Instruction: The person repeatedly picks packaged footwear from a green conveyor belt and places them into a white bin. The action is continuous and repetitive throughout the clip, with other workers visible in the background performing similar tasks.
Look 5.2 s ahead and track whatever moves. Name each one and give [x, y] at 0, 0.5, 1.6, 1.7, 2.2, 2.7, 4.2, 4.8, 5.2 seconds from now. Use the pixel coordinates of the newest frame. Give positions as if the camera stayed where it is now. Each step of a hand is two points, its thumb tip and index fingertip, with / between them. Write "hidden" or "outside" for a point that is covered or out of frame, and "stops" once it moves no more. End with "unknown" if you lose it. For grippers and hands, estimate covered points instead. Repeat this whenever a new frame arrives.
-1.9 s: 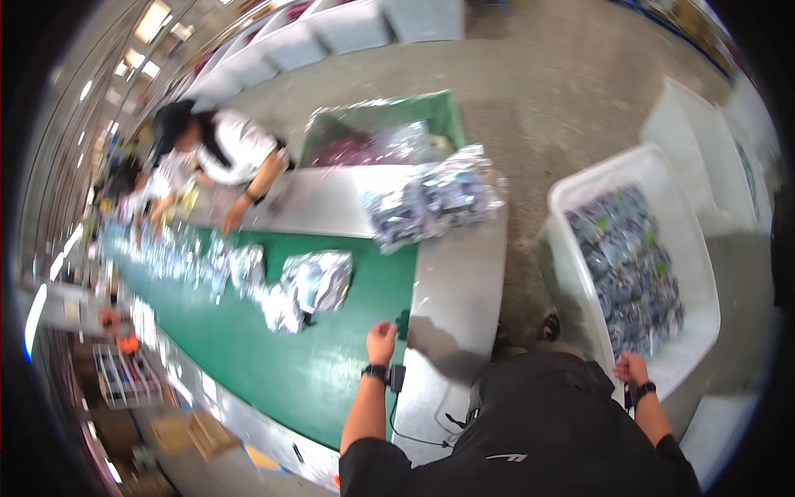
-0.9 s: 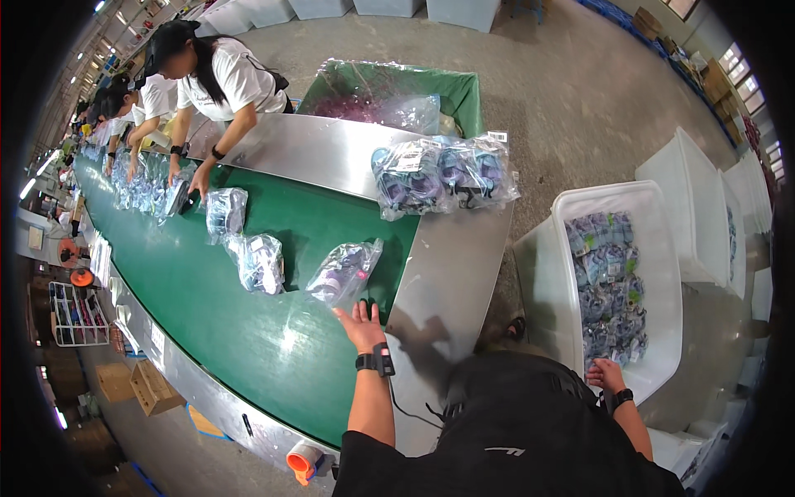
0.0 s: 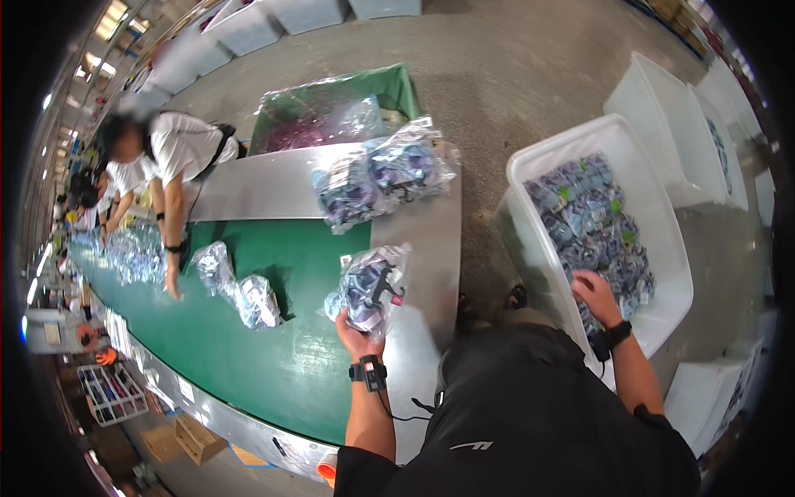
bagged pair of blue-purple shoes: [369, 288] [477, 274] [600, 170] [592, 167] stops
bagged pair of blue-purple shoes: [257, 302] [257, 302] [257, 302] [257, 302] [257, 302] [257, 302] [392, 315] [497, 291] [568, 259]
left hand: [345, 308]/[354, 295] [480, 276]/[499, 267] [442, 355]/[430, 346] [442, 359]/[429, 350] [428, 350]/[417, 347] [337, 328]/[325, 327] [392, 326]/[354, 322] [474, 292]/[484, 286] [514, 285]/[509, 278]
right hand: [576, 286]/[575, 277] [524, 321]/[518, 277] [641, 199]/[642, 182] [627, 214]/[628, 199] [584, 312]/[584, 309] [584, 297]/[583, 298] [546, 281]/[543, 270] [514, 322]/[492, 290] [579, 281]/[578, 252]

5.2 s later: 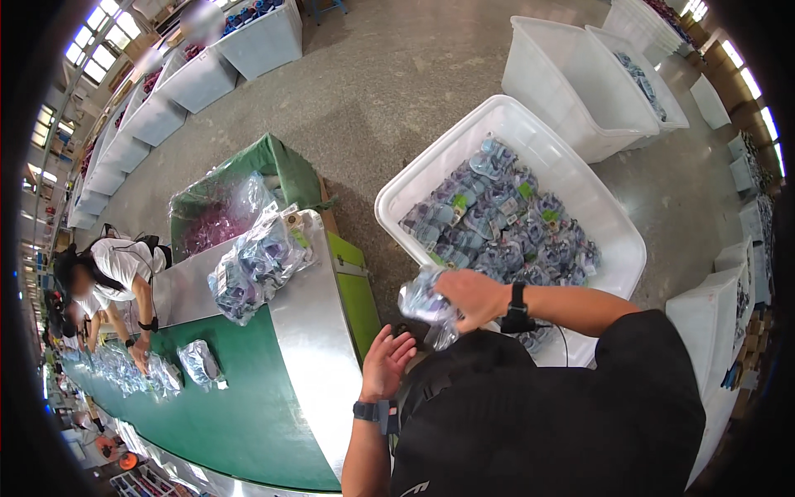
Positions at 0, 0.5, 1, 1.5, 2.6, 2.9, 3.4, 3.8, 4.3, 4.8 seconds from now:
bagged pair of blue-purple shoes: [432, 302] [493, 199] hidden hidden hidden hidden hidden hidden hidden hidden
bagged pair of blue-purple shoes: [200, 363] [200, 363] [200, 363] [200, 363] [200, 363] [200, 363] [210, 366] [224, 350] [263, 376] [287, 372]
left hand: [387, 339]/[391, 328] [363, 392]/[359, 385] [386, 428]/[387, 427] [430, 424]/[437, 421] [362, 421]/[361, 418] [309, 408]/[305, 405] [235, 370]/[226, 373] [230, 356]/[222, 366] [273, 382]/[258, 386] [291, 387]/[287, 384]
right hand: [455, 318]/[442, 291] [508, 212]/[508, 185] [497, 287]/[503, 288] [425, 225]/[429, 230] [463, 271]/[464, 272] [500, 287]/[501, 289] [501, 312]/[503, 309] [503, 327]/[502, 320] [493, 327]/[493, 322] [467, 322]/[467, 313]

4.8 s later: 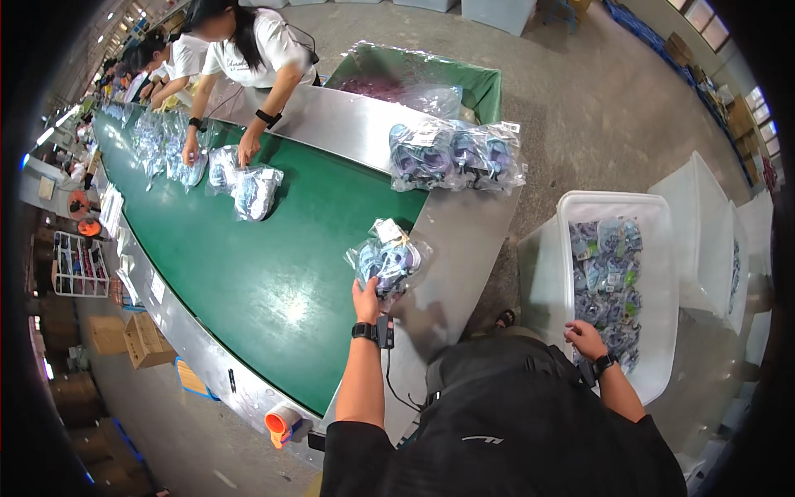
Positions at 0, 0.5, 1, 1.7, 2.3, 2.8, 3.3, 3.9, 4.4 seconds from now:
bagged pair of blue-purple shoes: [389, 261] [510, 273] [563, 285] [609, 268] [601, 247] stops
left hand: [378, 277]/[367, 272] [474, 309]/[470, 273] [551, 303]/[544, 283] [448, 354]/[435, 344] [420, 379]/[411, 373] [422, 347]/[414, 342] [403, 318]/[395, 313] [393, 301]/[386, 295] [395, 300]/[388, 293]
right hand: [569, 334]/[569, 328] [555, 310]/[552, 282] [587, 296]/[581, 274] [628, 273]/[625, 275] [603, 288]/[604, 287] [599, 310]/[598, 311] [586, 297]/[581, 299] [582, 299]/[580, 300] [582, 314]/[579, 316]

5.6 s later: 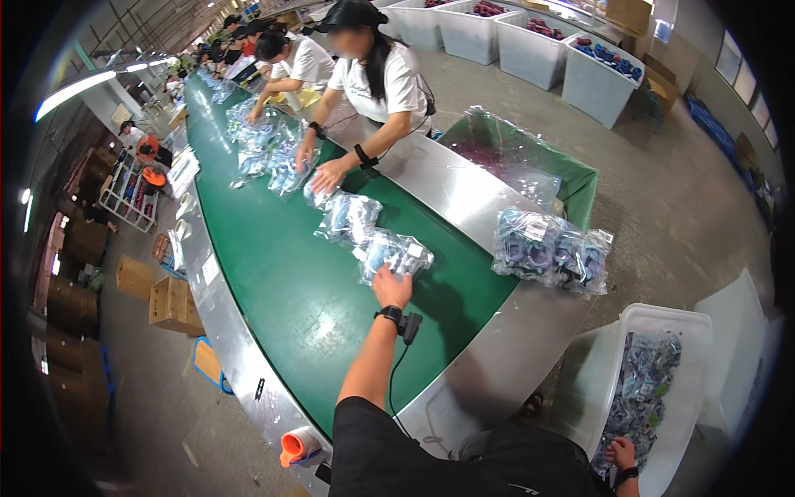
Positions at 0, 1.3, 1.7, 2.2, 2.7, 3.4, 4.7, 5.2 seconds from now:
bagged pair of blue-purple shoes: [394, 255] [456, 346] [462, 342] [558, 374] [617, 413] [653, 356] [611, 354] [620, 343]
left hand: [406, 274]/[387, 263] [456, 361]/[422, 346] [462, 350]/[439, 337] [531, 375]/[529, 360] [576, 406]/[573, 400] [500, 434]/[489, 420] [470, 462]/[456, 450] [475, 463]/[461, 452]
right hand: [614, 443]/[614, 440] [600, 425]/[599, 422] [601, 422]/[600, 421] [599, 407]/[614, 376] [608, 425]/[619, 407] [637, 385]/[646, 374] [607, 364]/[609, 374] [613, 357]/[628, 353]

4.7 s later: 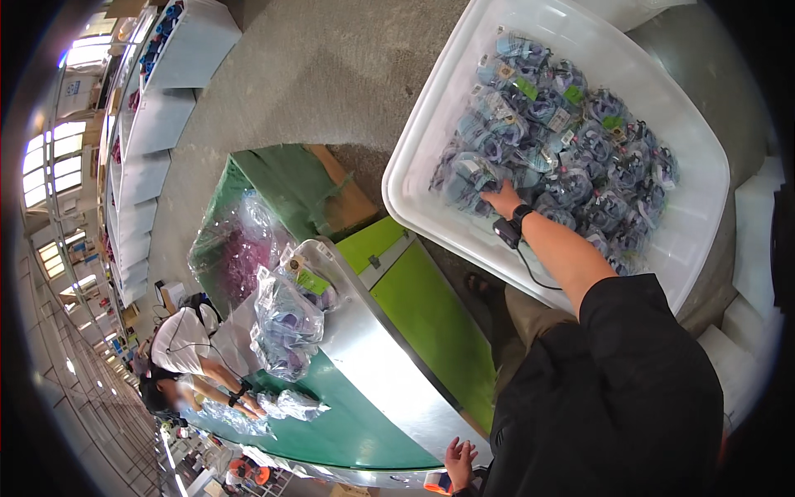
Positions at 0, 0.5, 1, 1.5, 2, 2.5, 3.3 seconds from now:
bagged pair of blue-purple shoes: [471, 179] [453, 179] [455, 179] stops
bagged pair of blue-purple shoes: [299, 405] [299, 405] [299, 405] [299, 405] [299, 405] [299, 405] [325, 383]
left hand: [469, 444]/[460, 439] [473, 442]/[464, 436] [468, 442]/[458, 434] [471, 438]/[464, 431] [461, 435]/[455, 427] [456, 426]/[450, 419] [335, 405]/[330, 406]
right hand: [481, 195]/[503, 179] [470, 196]/[477, 164] [459, 193]/[447, 184] [489, 167]/[485, 140] [489, 145]/[471, 130] [541, 212]/[547, 218] [602, 252]/[600, 245]

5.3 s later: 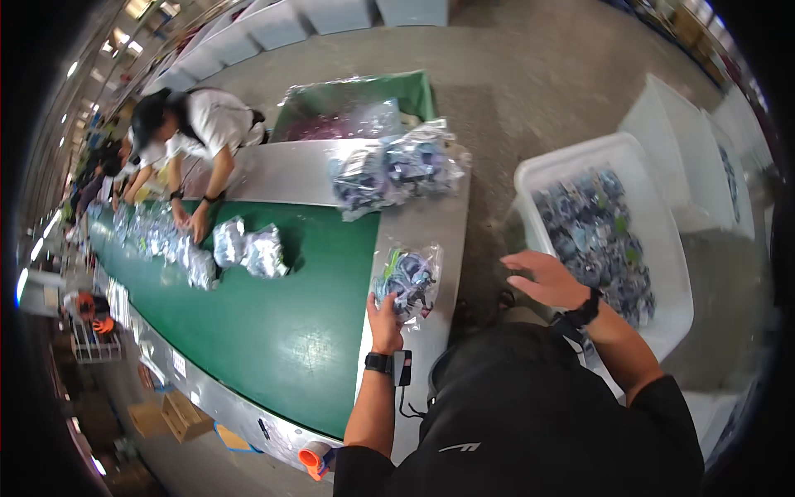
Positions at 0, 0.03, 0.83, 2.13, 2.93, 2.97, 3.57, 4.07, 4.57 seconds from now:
bagged pair of blue-purple shoes: [409, 281] [415, 281] [587, 274] [570, 242] stops
bagged pair of blue-purple shoes: [263, 251] [263, 251] [263, 251] [263, 251] [297, 255] [300, 250] [366, 288] [379, 284] [500, 269]
left hand: [393, 296]/[378, 291] [398, 294]/[383, 289] [508, 298]/[500, 285] [385, 341]/[375, 336] [290, 262]/[274, 267] [293, 261]/[276, 266] [361, 305]/[345, 301] [373, 300]/[347, 292] [465, 283]/[459, 272]
right hand: [516, 280]/[509, 261] [513, 284]/[506, 262] [588, 299]/[596, 271] [589, 319]/[593, 316] [587, 316]/[588, 311] [587, 316]/[589, 311] [574, 318]/[576, 313] [561, 308]/[562, 301] [523, 301]/[517, 267]

